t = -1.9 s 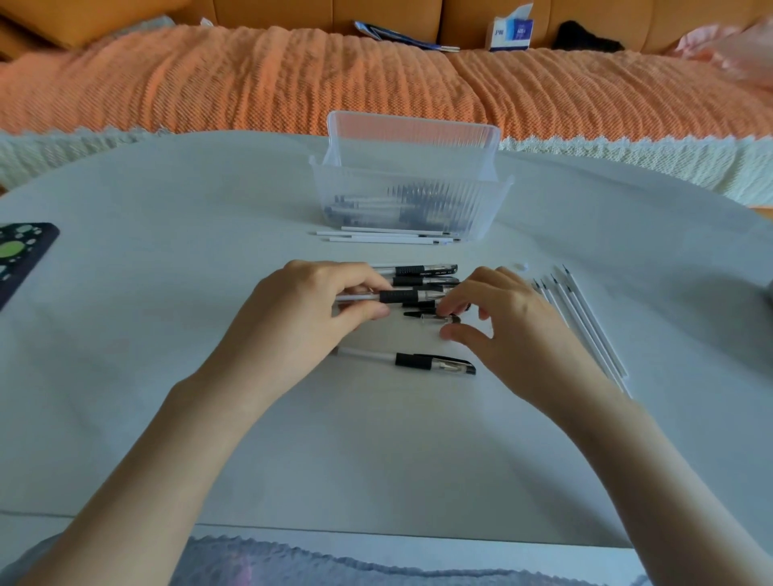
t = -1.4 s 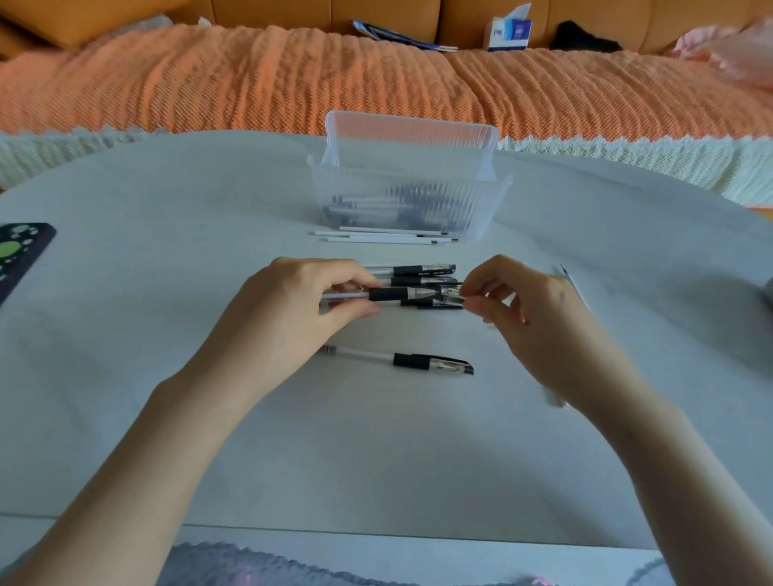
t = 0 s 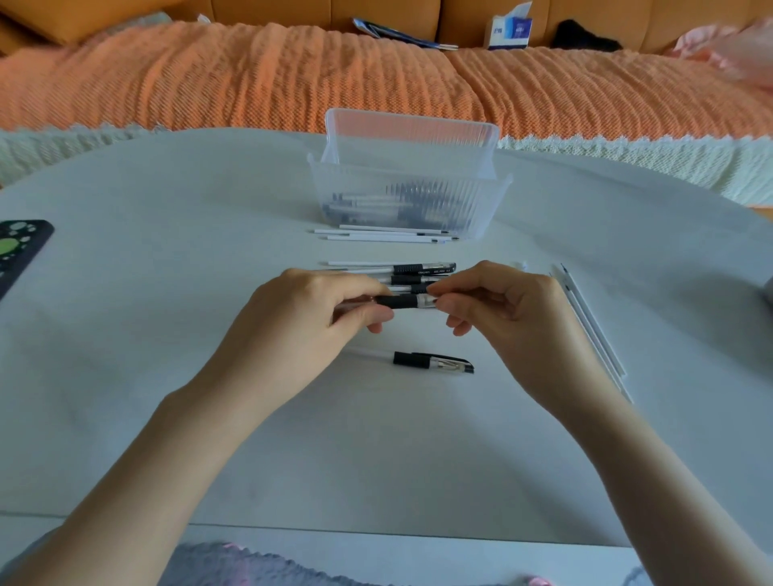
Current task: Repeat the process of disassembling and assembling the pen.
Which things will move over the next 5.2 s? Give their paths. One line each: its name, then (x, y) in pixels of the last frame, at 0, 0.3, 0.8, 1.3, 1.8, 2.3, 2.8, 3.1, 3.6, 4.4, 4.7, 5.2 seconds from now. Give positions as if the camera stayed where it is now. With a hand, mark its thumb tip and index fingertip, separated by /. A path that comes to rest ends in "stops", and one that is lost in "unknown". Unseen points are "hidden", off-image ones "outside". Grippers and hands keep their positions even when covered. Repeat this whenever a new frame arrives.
clear pen with black grip: (372, 302) (356, 278) (398, 152) hidden hidden hidden hidden hidden hidden hidden hidden hidden
clear pen cap with black clip: (432, 301) (420, 272) (437, 149) hidden hidden hidden hidden hidden hidden hidden hidden hidden
clear pen with black grip: (386, 358) (386, 358) (386, 358) (398, 300) (399, 319) (381, 326) (369, 323) (369, 327) (379, 320) stops
clear pen cap with black clip: (449, 364) (449, 364) (449, 364) (457, 305) (451, 316) (460, 314) (444, 348) (436, 336) stops
silver cone pen tip: hidden hidden hidden hidden hidden (437, 316) (421, 317) (427, 322) (431, 321) (437, 316) stops
left hand: (391, 307)/(385, 317) (376, 285)/(381, 271) (393, 158)/(406, 143) (424, 163)/(433, 171) (451, 327)/(437, 318) (443, 320)/(433, 314) (418, 335)/(395, 311) (411, 336)/(405, 319) (425, 331)/(422, 318) (417, 333)/(405, 305) (425, 340)/(413, 301) (412, 331)/(400, 309)
right hand: (440, 302)/(426, 291) (436, 341)/(439, 324) (435, 335)/(441, 337) (450, 307)/(448, 314) (443, 304)/(440, 324) (447, 327)/(438, 323) (437, 354)/(431, 338) (427, 324)/(427, 318) (431, 315)/(426, 321) (430, 323)/(430, 319) stops

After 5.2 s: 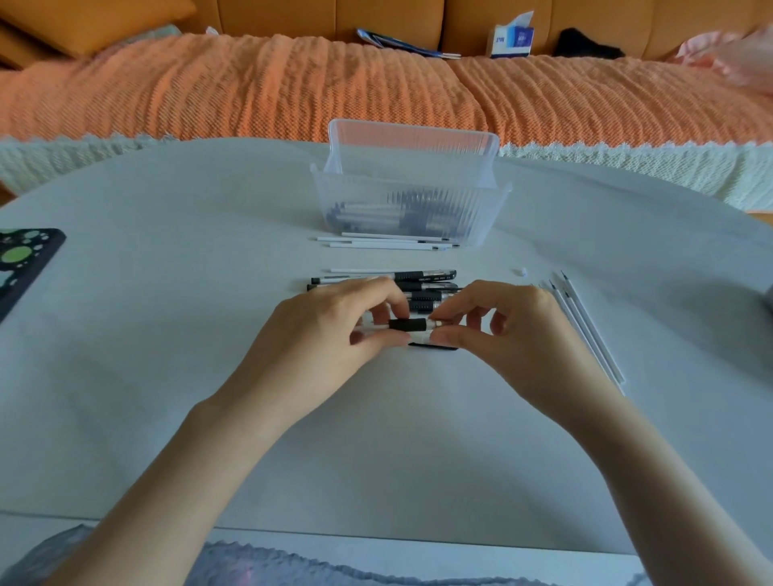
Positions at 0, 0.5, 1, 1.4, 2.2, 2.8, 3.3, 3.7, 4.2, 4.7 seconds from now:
clear pen with black grip: (374, 326) (358, 321) (356, 297) (352, 275) (343, 295) (370, 313) (381, 311) (377, 310) (369, 309) (364, 306)
silver cone pen tip: (437, 323) (444, 320) hidden hidden (454, 319) (430, 323) stops
white pen refill: hidden (421, 320) (435, 279) (438, 291) (410, 275) (449, 283) (570, 328) (569, 342) hidden hidden
left hand: (412, 338)/(400, 316) (389, 320)/(381, 321) (364, 303)/(359, 303) (369, 278)/(365, 272) (380, 298)/(368, 299) (406, 317)/(399, 313) (408, 310)/(406, 317) (400, 313)/(396, 316) (394, 311)/(393, 314) (389, 305)/(388, 311)
right hand: (430, 332)/(431, 323) (441, 319)/(438, 320) (496, 263)/(488, 270) (503, 259)/(493, 271) (444, 325)/(450, 329) (451, 285)/(441, 293) (549, 282)/(545, 291) (553, 291)/(547, 291) (443, 235)/(423, 231) (436, 239)/(427, 241)

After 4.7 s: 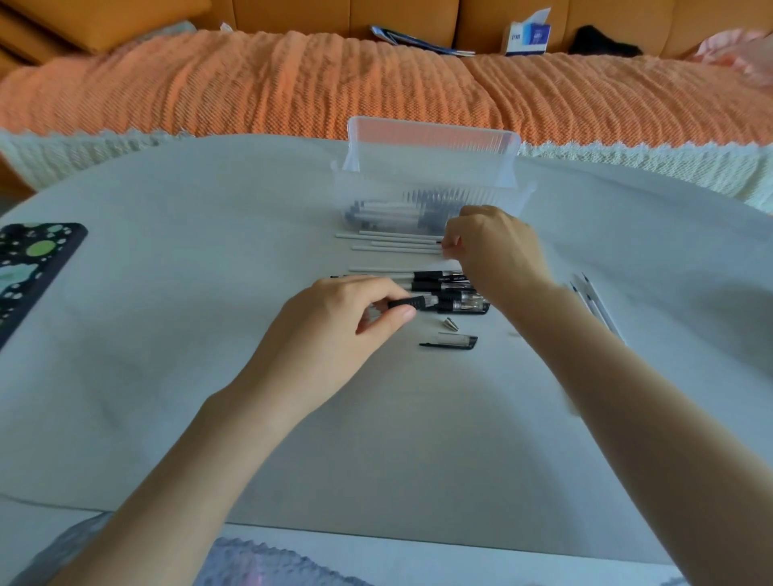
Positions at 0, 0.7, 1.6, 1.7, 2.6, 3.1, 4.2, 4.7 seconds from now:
clear pen with black grip: (386, 306) (380, 298) (371, 289) (370, 289) (381, 310) (389, 314) (379, 334) (353, 314)
white pen refill: (411, 249) (424, 246) (477, 276) (478, 275) (454, 303) (443, 310) hidden hidden
left hand: (412, 305)/(411, 311) (403, 303)/(402, 306) (384, 290)/(386, 297) (384, 291)/(386, 298) (407, 318)/(409, 310) (419, 321)/(421, 311) (435, 331)/(434, 338) (402, 299)/(401, 311)
right hand: (455, 238)/(446, 241) (487, 239)/(477, 240) (547, 268)/(536, 282) (546, 267)/(535, 281) (509, 291)/(494, 290) (479, 305)/(475, 319) (442, 327)/(441, 337) (499, 317)/(502, 316)

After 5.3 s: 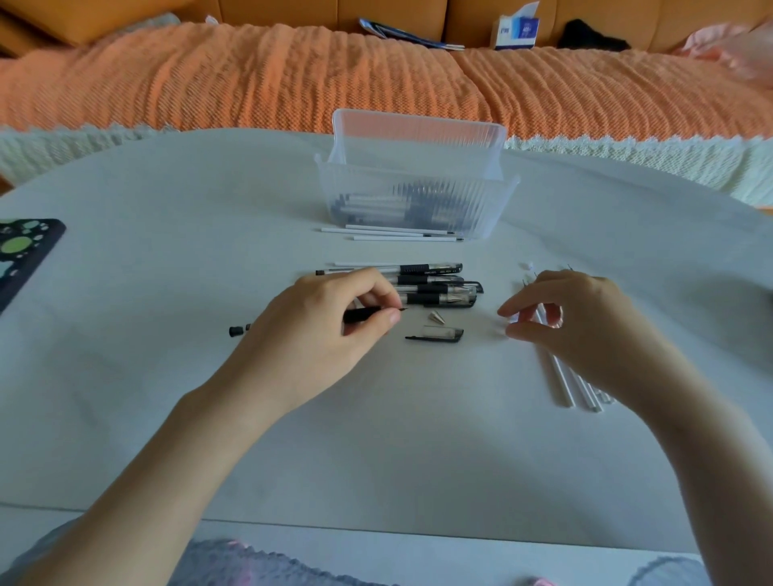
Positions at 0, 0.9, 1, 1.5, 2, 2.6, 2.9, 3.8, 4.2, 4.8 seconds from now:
clear pen with black grip: (348, 315) (350, 315) (351, 315) (354, 320) (362, 324) (364, 322) (364, 322) (366, 308) stops
silver cone pen tip: (436, 318) (432, 316) (431, 315) (431, 307) (416, 319) (415, 316) (425, 318) (435, 301) stops
left hand: (399, 312)/(396, 315) (392, 316)/(403, 307) (392, 316)/(400, 304) (400, 323)/(398, 314) (413, 327)/(409, 302) (418, 329)/(407, 292) (416, 331)/(409, 296) (408, 321)/(401, 303) (410, 326)/(406, 304) (403, 323)/(407, 301)
right hand: (503, 327)/(495, 317) (431, 308)/(430, 309) (429, 310)/(429, 310) (430, 310)/(429, 303) (410, 301)/(413, 326) (411, 308)/(415, 307) (418, 290)/(423, 327) (421, 308)/(425, 296) (424, 306)/(429, 298) (429, 301)/(430, 305)

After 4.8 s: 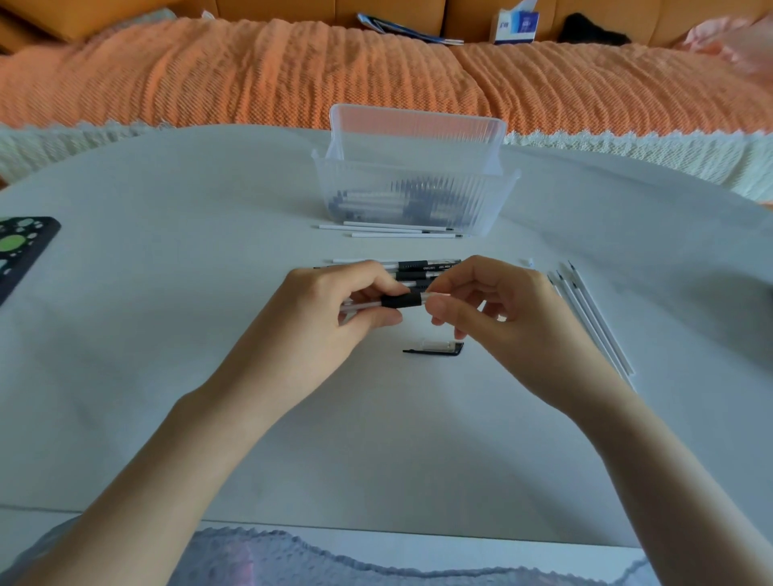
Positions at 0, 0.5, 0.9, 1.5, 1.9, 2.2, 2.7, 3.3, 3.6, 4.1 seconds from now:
clear pen with black grip: (365, 304) (358, 297) (354, 294) (373, 312) (370, 312) (358, 292) (352, 275) (403, 166) (419, 156) hidden
clear pen cap with black clip: (435, 348) (435, 348) (461, 306) (446, 311) (440, 309) (422, 287) (417, 265) (451, 171) (454, 159) hidden
clear pen with black grip: hidden hidden hidden hidden hidden hidden (392, 306) (393, 303) (391, 308) (408, 282)
clear pen cap with black clip: hidden hidden hidden hidden hidden (454, 295) (459, 312) (464, 303) (460, 303) (477, 287)
left hand: (402, 320)/(406, 298) (398, 307)/(401, 287) (398, 306)/(401, 284) (402, 326)/(400, 309) (405, 321)/(399, 308) (393, 299)/(385, 285) (372, 280)/(373, 269) (410, 172)/(412, 161) (419, 154)/(418, 153) (440, 225)/(446, 221)
right hand: (428, 298)/(428, 302) (427, 340)/(433, 320) (457, 311)/(462, 299) (437, 321)/(440, 309) (430, 319)/(434, 308) (442, 318)/(440, 287) (441, 315)/(447, 308) (443, 304)/(447, 298) (440, 305)/(444, 300) (456, 291)/(456, 286)

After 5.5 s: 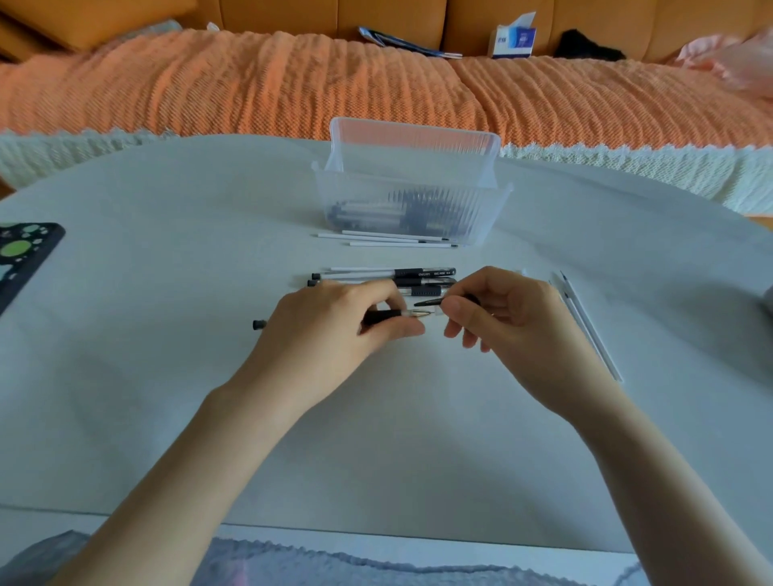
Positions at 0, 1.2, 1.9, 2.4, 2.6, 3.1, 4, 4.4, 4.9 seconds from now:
clear pen with black grip: (365, 318) (379, 318) (369, 315) (358, 298) (359, 300) (373, 309) (369, 309) stops
clear pen cap with black clip: (449, 302) (431, 353) stops
silver cone pen tip: (422, 313) (427, 320) (434, 312) (437, 313) (424, 328) (433, 333) stops
white pen refill: hidden hidden hidden (416, 287) (418, 287) (430, 291) (571, 329) (568, 363) hidden
left hand: (430, 324)/(396, 317) (408, 319)/(409, 327) (424, 332)/(405, 304) (394, 305)/(390, 290) (397, 304)/(393, 288) (417, 311)/(412, 295) (402, 317)/(402, 306) (396, 312)/(396, 301) (397, 310)/(397, 297)
right hand: (443, 301)/(443, 311) (429, 323)/(423, 325) (429, 319)/(429, 312) (436, 314)/(437, 317) (420, 328)/(419, 329) (434, 288)/(430, 294) (557, 268)/(547, 277) (530, 277)/(524, 276) (464, 239)/(449, 230)

